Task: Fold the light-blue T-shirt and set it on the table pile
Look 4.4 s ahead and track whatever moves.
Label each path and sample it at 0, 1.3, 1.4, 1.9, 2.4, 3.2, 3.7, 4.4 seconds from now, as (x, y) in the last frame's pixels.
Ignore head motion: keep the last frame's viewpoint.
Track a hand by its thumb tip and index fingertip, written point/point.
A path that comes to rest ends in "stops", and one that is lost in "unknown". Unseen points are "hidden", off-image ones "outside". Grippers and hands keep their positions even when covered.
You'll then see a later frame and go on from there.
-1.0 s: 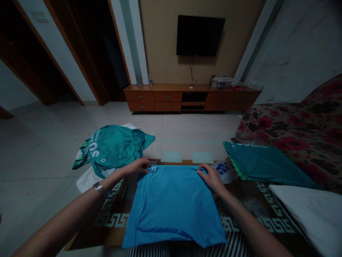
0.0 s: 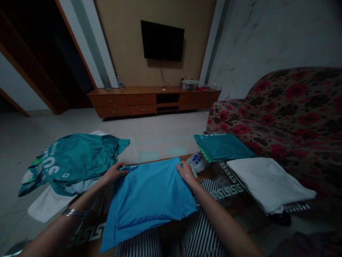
light-blue T-shirt: (151, 197) (220, 134) (226, 131) (246, 131) (224, 147) (219, 147) (220, 148) (212, 140)
left hand: (130, 171)/(125, 170) (195, 115)/(193, 114) (203, 113)/(200, 113) (225, 108)/(221, 108) (203, 131)/(203, 130) (198, 132)/(198, 129) (199, 135)/(198, 134) (196, 137)/(202, 137)
right hand: (177, 165)/(177, 167) (251, 115)/(247, 114) (258, 113)/(255, 113) (276, 112)/(272, 112) (238, 132)/(237, 132) unknown

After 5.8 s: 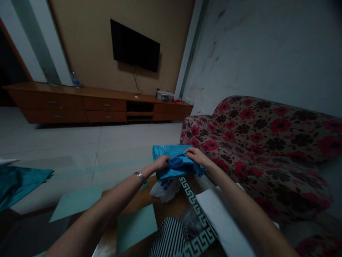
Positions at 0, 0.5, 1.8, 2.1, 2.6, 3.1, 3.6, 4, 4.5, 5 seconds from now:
left hand: (167, 166)/(169, 167) (169, 156)/(173, 155) (172, 144)/(177, 144) (163, 162)/(171, 160) (165, 168)/(167, 159) (160, 172)/(164, 163) (163, 167)/(164, 160) (175, 167)/(175, 166) (153, 156)/(154, 154) (165, 159)/(167, 154)
right hand: (187, 155)/(184, 154) (185, 162)/(183, 161) (189, 165)/(186, 162) (202, 169)/(200, 169) (206, 166)/(204, 164) unknown

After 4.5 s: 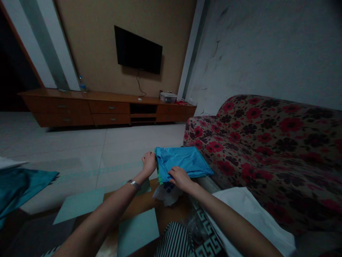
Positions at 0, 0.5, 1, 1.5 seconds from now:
left hand: (155, 158)/(157, 156) (168, 161)/(170, 156) (180, 169)/(177, 162) (173, 180)/(172, 170)
right hand: (170, 181)/(168, 175) (188, 165)/(185, 162) (185, 166)/(183, 160) (205, 167)/(210, 167)

